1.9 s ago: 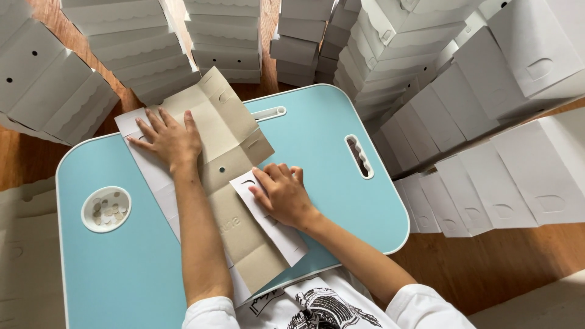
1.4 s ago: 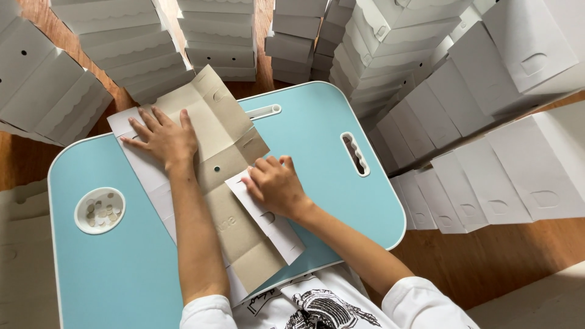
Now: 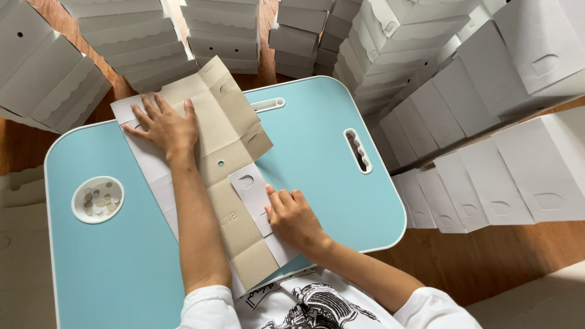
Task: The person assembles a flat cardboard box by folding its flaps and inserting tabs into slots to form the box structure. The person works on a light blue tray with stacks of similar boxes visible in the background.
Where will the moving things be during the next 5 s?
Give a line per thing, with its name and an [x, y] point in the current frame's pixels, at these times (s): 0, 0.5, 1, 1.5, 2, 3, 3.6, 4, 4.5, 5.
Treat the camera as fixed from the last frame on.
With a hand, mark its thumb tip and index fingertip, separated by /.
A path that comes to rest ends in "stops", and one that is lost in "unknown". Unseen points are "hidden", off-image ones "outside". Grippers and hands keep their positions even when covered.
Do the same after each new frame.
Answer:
left hand: [187, 101]/[156, 96] [187, 100]/[154, 95] [186, 100]/[154, 96] [183, 101]/[153, 97] [185, 103]/[157, 98] [189, 103]/[161, 98] [190, 103]/[162, 95] [192, 103]/[166, 97] stops
right hand: [266, 205]/[267, 189] [277, 218]/[276, 200] [287, 235]/[285, 216] [264, 245]/[269, 204] [240, 241]/[251, 186] [234, 231]/[243, 179] [248, 269]/[253, 214] [230, 213]/[229, 168] [249, 178]/[252, 140] [217, 195]/[222, 152]

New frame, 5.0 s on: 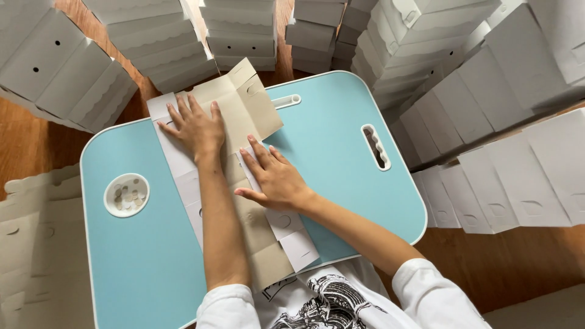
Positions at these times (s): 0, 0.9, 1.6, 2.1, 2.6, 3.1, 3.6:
white and brown foldable cardboard box: [219, 167] [223, 171] [223, 174] [222, 173] [225, 180] [211, 188] [209, 192]
left hand: [213, 102]/[190, 97] [216, 110]/[195, 99] [216, 112]/[195, 99] [217, 113]/[193, 101] [233, 116]/[215, 100] [253, 129]/[244, 105] [254, 130]/[247, 106]
right hand: [236, 193]/[241, 151] [242, 188]/[234, 154] [233, 204]/[234, 165] [230, 176]/[234, 142] [225, 227]/[232, 180] [230, 308]/[210, 263] [189, 290]/[191, 279]

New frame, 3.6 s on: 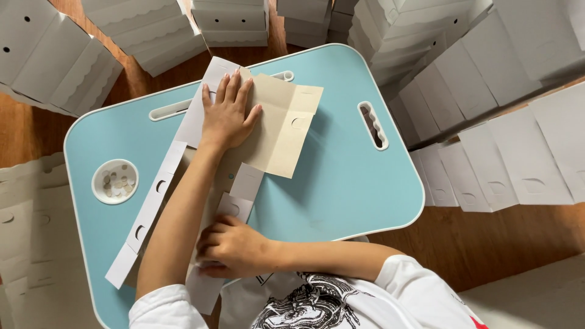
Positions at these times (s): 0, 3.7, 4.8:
white and brown foldable cardboard box: [215, 171] [230, 196] [236, 194]
left hand: [259, 105]/[250, 80] [282, 155]/[281, 124] [295, 165]/[298, 130]
right hand: [200, 270]/[201, 259] [280, 224]/[256, 218] [291, 201]/[285, 189]

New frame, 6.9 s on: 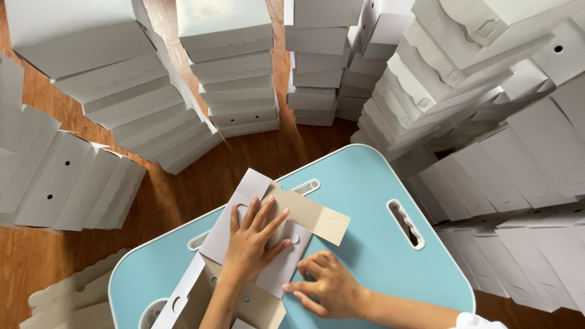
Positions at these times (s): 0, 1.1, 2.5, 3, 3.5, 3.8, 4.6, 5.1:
right hand: [298, 291]/[285, 289] [316, 241]/[308, 233] [304, 264]/[293, 253] [319, 236]/[311, 225] [330, 240]/[322, 224] [318, 231]/[318, 208] [302, 230]/[295, 190] [305, 216]/[292, 200]

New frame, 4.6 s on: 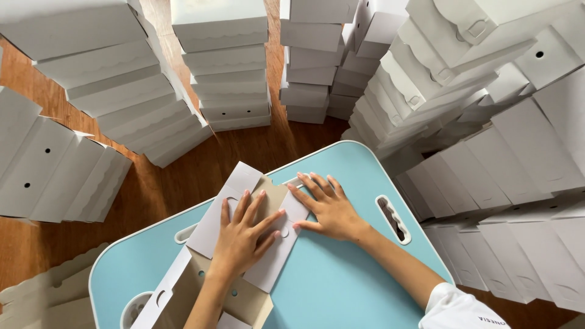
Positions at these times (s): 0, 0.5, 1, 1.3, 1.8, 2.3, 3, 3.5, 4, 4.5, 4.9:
white and brown foldable cardboard box: [221, 280] [222, 278] [221, 278] [221, 278] [218, 276] [218, 275] [217, 278] [216, 274] [221, 270] [218, 268] [225, 269]
left hand: [279, 233]/[284, 211] [277, 232]/[282, 211] [277, 231]/[282, 210] [277, 230]/[279, 203] [277, 221]/[286, 202] [280, 227]/[286, 216] [230, 206]/[237, 206] [300, 249]/[300, 239] [301, 245]/[312, 235] [295, 259]/[315, 241] [300, 266]/[321, 249]
right hand: [295, 226]/[289, 186] [298, 212]/[285, 196] [307, 195]/[296, 177] [302, 212]/[297, 190] [307, 241]/[293, 246] [313, 226]/[308, 213] [322, 217]/[325, 207] [319, 223]/[316, 220] [315, 192]/[304, 185] [264, 184]/[239, 165] [260, 187]/[256, 182]

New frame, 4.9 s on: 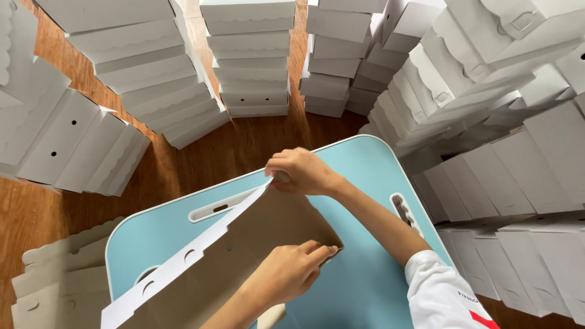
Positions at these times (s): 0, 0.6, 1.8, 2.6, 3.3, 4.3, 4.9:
left hand: [311, 265]/[334, 250] [315, 254]/[326, 248] [306, 248]/[320, 244] [328, 256]/[334, 244] [324, 258]/[333, 244] [323, 266]/[333, 249] [323, 263]/[330, 250]
right hand: [276, 183]/[273, 177] [280, 191]/[279, 173] [336, 249]/[332, 254] [337, 257]/[336, 266] [339, 259]/[343, 269] [337, 262]/[341, 272] [345, 262]/[340, 266]

